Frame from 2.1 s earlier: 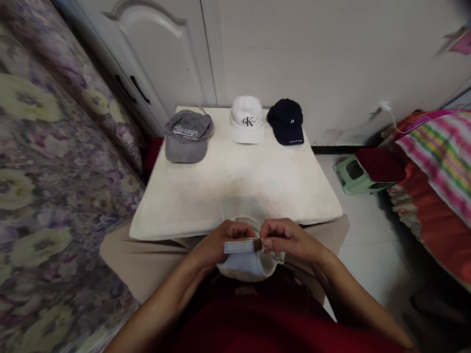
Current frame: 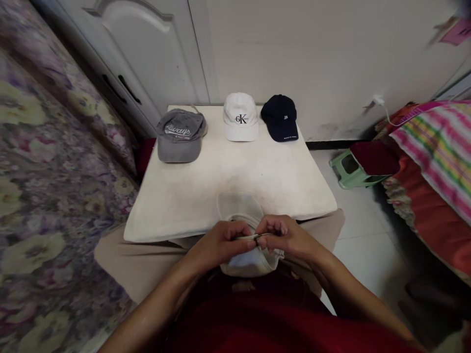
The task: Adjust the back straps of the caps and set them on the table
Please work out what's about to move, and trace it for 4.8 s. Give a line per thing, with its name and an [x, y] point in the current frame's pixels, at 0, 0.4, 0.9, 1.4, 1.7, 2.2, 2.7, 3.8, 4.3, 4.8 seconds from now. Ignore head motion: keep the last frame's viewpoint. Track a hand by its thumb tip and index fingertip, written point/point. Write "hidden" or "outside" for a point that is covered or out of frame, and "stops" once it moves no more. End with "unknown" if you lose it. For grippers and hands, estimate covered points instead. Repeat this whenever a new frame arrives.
light blue baseball cap: [247, 247] [248, 243] [249, 245] [252, 244] [252, 245] [252, 245] [255, 245] [253, 241] stops
left hand: [257, 241]/[253, 248] [252, 233]/[251, 234] [250, 235]/[254, 232] [246, 242]/[251, 237] [246, 237]/[251, 236] [250, 238]/[255, 232] [254, 243]/[258, 233] [250, 229]/[251, 226] [253, 235]/[254, 221] [252, 236]/[256, 219]
right hand: [258, 243]/[259, 240] [260, 242]/[259, 235] [255, 247]/[255, 236] [257, 236]/[262, 233] [257, 237]/[265, 237] [260, 238]/[270, 238] [266, 238]/[273, 239] [260, 227]/[264, 234] [261, 230]/[271, 233] [264, 230]/[273, 231]

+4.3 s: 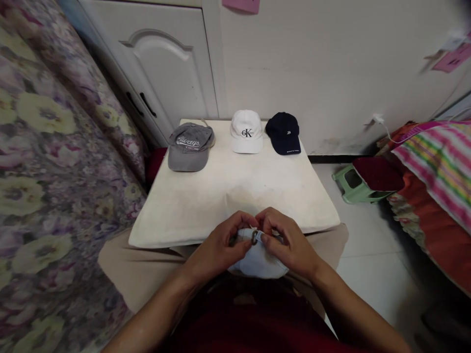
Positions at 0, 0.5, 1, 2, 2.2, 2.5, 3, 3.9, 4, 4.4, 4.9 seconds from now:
left hand: [256, 243]/[257, 230] [255, 244]/[259, 228] [253, 241]/[258, 227] [252, 237]/[257, 230] [253, 234]/[256, 228] [254, 234]/[257, 228] [254, 234]/[252, 226] [257, 236]/[256, 229] [257, 234]/[258, 232] [258, 228]/[259, 238] [258, 229]/[257, 239]
right hand: [263, 239]/[273, 242] [266, 239]/[275, 240] [267, 239]/[274, 240] [261, 234]/[268, 236] [259, 231]/[265, 232] [259, 231]/[267, 230] [264, 235]/[260, 226] [261, 238]/[263, 232] [262, 238]/[264, 231] [261, 234]/[264, 227] [268, 235]/[266, 227]

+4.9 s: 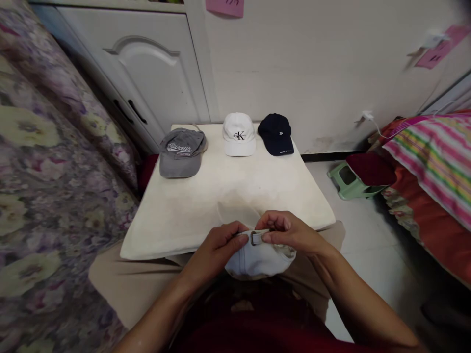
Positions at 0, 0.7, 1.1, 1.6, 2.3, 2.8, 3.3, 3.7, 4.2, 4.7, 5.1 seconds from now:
left hand: [251, 236]/[251, 246] [253, 234]/[251, 247] [251, 233]/[249, 246] [249, 239]/[248, 250] [250, 235]/[248, 248] [251, 236]/[246, 249] [253, 237]/[252, 249] [252, 238]/[251, 249] [254, 240]/[250, 249] [254, 242]/[252, 249] [258, 242]/[253, 249]
right hand: [261, 241]/[259, 232] [258, 240]/[260, 234] [256, 240]/[260, 234] [255, 250]/[258, 246] [256, 245]/[261, 244] [262, 245]/[262, 242] [257, 244]/[258, 242] [257, 242]/[261, 242] [260, 241]/[264, 240] [259, 244]/[263, 244] [261, 244]/[266, 245]

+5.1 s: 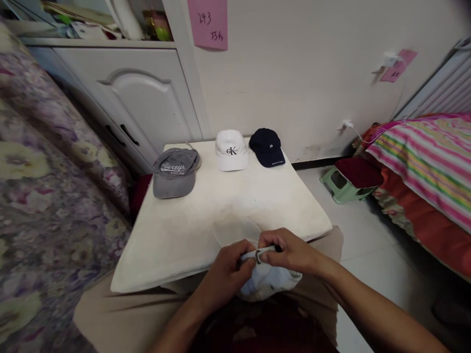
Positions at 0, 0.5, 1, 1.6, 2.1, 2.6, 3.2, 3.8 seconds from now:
left hand: [258, 258]/[254, 266] [259, 259]/[255, 266] [258, 257]/[255, 266] [260, 254]/[258, 263] [257, 254]/[253, 265] [260, 257]/[257, 266] [264, 266]/[261, 272] [245, 255]/[245, 262]
right hand: [262, 260]/[267, 260] [262, 260]/[268, 259] [262, 260]/[267, 259] [262, 255]/[267, 255] [267, 259]/[270, 257] [265, 261]/[270, 258] [263, 262]/[267, 259] [277, 239]/[278, 244]

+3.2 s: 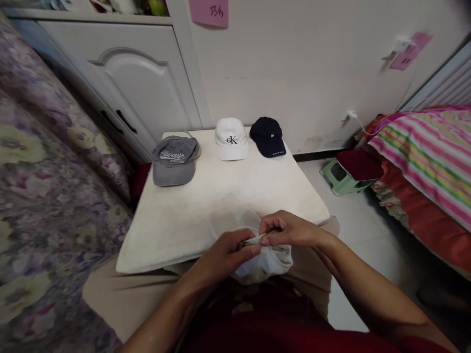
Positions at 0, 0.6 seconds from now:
left hand: [262, 249]/[259, 255] [244, 239]/[243, 246]
right hand: [260, 245]/[264, 243] [275, 225]/[276, 230]

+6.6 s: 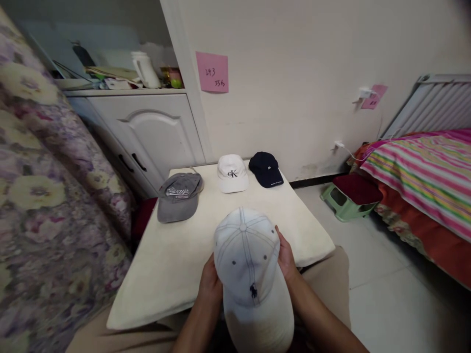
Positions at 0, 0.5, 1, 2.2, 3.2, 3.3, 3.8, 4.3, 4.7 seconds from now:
light blue baseball cap: [251, 274] [257, 268] [266, 260] [291, 212] [292, 208] [293, 208] [294, 209] stops
left hand: [231, 251]/[233, 253] [238, 250]/[240, 253] [250, 248]/[250, 241] [276, 198]/[274, 192] [282, 211]/[279, 208] [280, 209]/[280, 209] [281, 211]/[281, 211] [283, 232]/[282, 219] [272, 250]/[276, 243]
right hand: [272, 226]/[254, 229] [275, 226]/[262, 224] [285, 229]/[276, 227] [298, 188]/[295, 188] [321, 236]/[321, 232] [320, 234]/[321, 230] [322, 235]/[323, 231] [324, 238]/[326, 235] [292, 249]/[291, 250]

